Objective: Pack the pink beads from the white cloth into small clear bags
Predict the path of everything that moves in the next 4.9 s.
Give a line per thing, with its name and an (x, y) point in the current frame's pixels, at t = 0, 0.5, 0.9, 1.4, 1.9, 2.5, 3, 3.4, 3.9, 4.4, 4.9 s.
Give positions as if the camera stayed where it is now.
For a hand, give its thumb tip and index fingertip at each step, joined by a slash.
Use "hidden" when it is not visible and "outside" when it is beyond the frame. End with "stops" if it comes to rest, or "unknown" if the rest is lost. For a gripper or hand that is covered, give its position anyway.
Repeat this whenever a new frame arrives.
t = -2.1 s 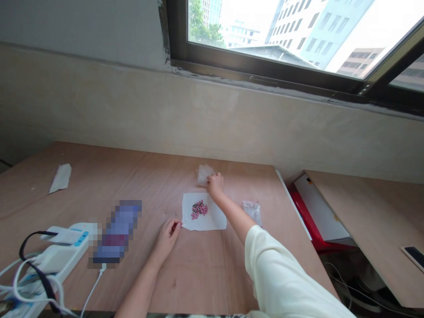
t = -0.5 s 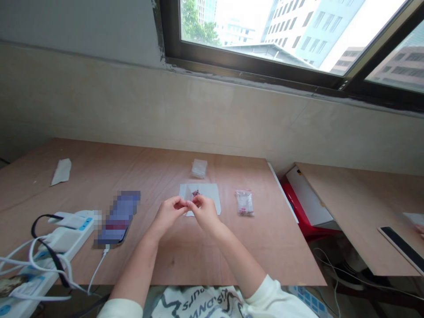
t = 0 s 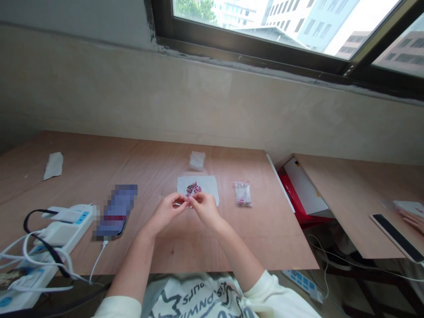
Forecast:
small clear zip bag: (189, 201) (187, 200) (187, 201) (183, 200) (181, 196) stops
left hand: (189, 201)/(190, 202) (178, 196)/(178, 197) (180, 201)/(192, 188) (188, 206)/(188, 190) (182, 202)/(183, 189) (184, 202)/(184, 189) (183, 200)/(183, 187) stops
right hand: (189, 198)/(189, 202) (194, 198)/(195, 203) (192, 201)/(195, 206) (195, 192)/(193, 198) (200, 186)/(199, 186) (196, 185)/(196, 186) (197, 195)/(200, 193) (193, 189)/(192, 191) (201, 192)/(199, 192) (197, 188)/(196, 186) (200, 189)/(198, 190)

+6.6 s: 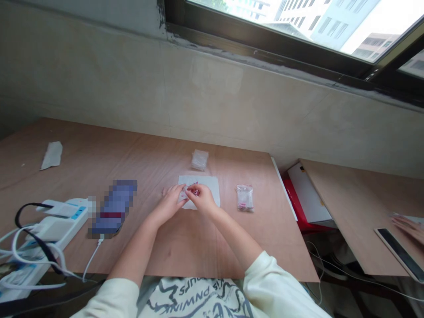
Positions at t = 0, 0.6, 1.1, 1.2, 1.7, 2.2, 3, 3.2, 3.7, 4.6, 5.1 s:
small clear zip bag: (183, 194) (181, 195) (181, 190) (181, 190) (185, 195) (194, 195) (196, 198) (197, 199) (196, 202) (197, 205) (196, 201)
left hand: (186, 198)/(187, 187) (182, 200)/(182, 188) (182, 195)/(182, 185) (183, 195)/(182, 184) (189, 197)/(189, 186) (191, 189)/(191, 186) (193, 191)/(192, 192) (194, 195)/(194, 195) (197, 195)/(197, 197) (197, 196)/(199, 201) (193, 193)/(192, 194)
right hand: (190, 190)/(189, 190) (199, 186)/(195, 186) (199, 187)/(194, 187) (198, 187)/(194, 187) (189, 193)/(187, 193) (203, 191)/(201, 189) (204, 195)/(205, 195) (201, 197)/(204, 198) (199, 196)/(204, 198) (199, 195)/(201, 197) (205, 192)/(207, 196)

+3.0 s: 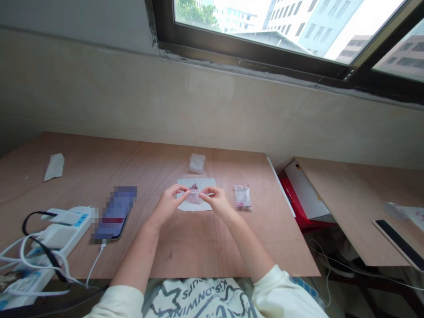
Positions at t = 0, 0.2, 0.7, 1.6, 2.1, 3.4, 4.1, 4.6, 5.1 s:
small clear zip bag: (193, 198) (194, 199) (193, 202) (194, 205) (193, 201) (243, 194) stops
small clear zip bag: hidden hidden hidden hidden hidden hidden (197, 161) (209, 155) (198, 200)
left hand: (190, 192)/(190, 193) (191, 195)/(191, 196) (194, 195)/(194, 197) (194, 196)/(196, 201) (190, 194)/(189, 195) (177, 205)/(177, 206) (175, 206)/(177, 207) (174, 204)/(176, 205) (189, 201)/(190, 198)
right hand: (200, 195)/(202, 195) (198, 197)/(201, 198) (195, 196)/(200, 198) (196, 195)/(198, 197) (201, 192)/(204, 195) (248, 194)/(249, 193) (200, 170)/(199, 160) (215, 161)/(210, 159) (209, 202)/(207, 201)

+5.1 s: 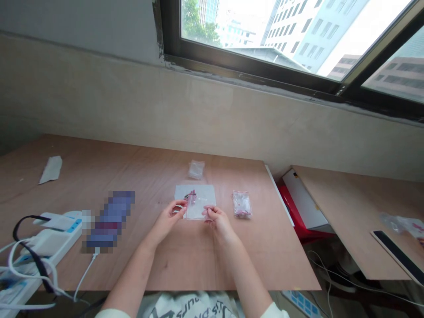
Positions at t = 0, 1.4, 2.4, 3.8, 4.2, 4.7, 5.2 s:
small clear zip bag: (196, 207) (188, 206) (184, 211) (176, 199) (174, 204) (177, 201) (174, 205)
left hand: (187, 208)/(188, 205) (186, 210)/(185, 215) (187, 222)/(189, 202) (181, 203)/(179, 192) (178, 208)/(177, 197) (181, 206)/(179, 195) (180, 209)/(178, 198)
right hand: (207, 209)/(205, 209) (189, 208)/(189, 212) (190, 206)/(190, 211) (192, 193)/(192, 193) (194, 196)/(195, 196) (184, 195)/(184, 197) (196, 200)/(194, 200)

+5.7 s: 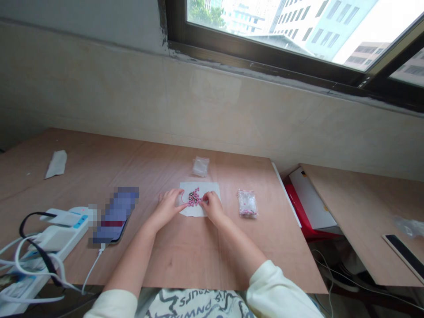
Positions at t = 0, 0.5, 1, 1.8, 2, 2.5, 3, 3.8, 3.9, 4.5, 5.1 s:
small clear zip bag: (182, 199) (183, 203) (182, 199) (183, 202) (184, 202) (181, 205) (184, 201) (185, 202) (186, 200) (194, 209) (194, 208)
left hand: (185, 203)/(184, 192) (187, 208)/(185, 196) (186, 204)/(185, 193) (186, 207)/(185, 196) (188, 206)/(187, 196) (184, 210)/(184, 198) (188, 205)/(187, 194) (189, 207)/(188, 196) (190, 204)/(189, 194) (189, 202)/(190, 202) (190, 203)/(189, 204)
right hand: (200, 202)/(202, 201) (193, 198)/(192, 196) (202, 197)/(199, 197) (198, 203)/(198, 202) (192, 201)/(191, 200) (203, 199)/(199, 199) (196, 198)/(196, 198) (198, 198)/(196, 199) (193, 197)/(191, 198) (201, 202)/(200, 201) (207, 200)/(205, 204)

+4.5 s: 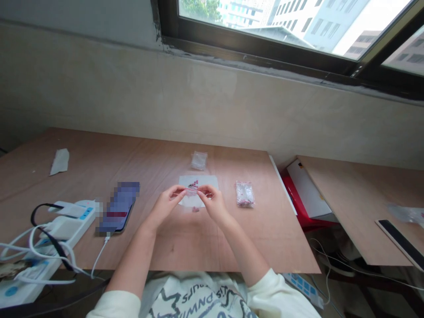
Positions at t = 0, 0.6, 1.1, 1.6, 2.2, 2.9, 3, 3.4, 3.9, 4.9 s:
small clear zip bag: (192, 198) (193, 197) (196, 200) (195, 202) (195, 200) (195, 198) (196, 196) (203, 193) (245, 190) (244, 190)
left hand: (187, 191)/(189, 192) (188, 192)/(188, 193) (193, 193)/(193, 194) (194, 195)/(195, 196) (194, 194)/(195, 196) (190, 191)/(190, 193) (191, 191)/(191, 194) (183, 190)/(184, 190) (176, 202)/(176, 200) (173, 203)/(176, 202)
right hand: (198, 191)/(198, 190) (204, 190)/(203, 194) (200, 192)/(202, 194) (196, 194)/(201, 198) (199, 195)/(200, 197) (204, 192)/(207, 195) (204, 191)/(207, 194) (209, 193)/(209, 197) (250, 191)/(251, 191) (201, 165)/(198, 164)

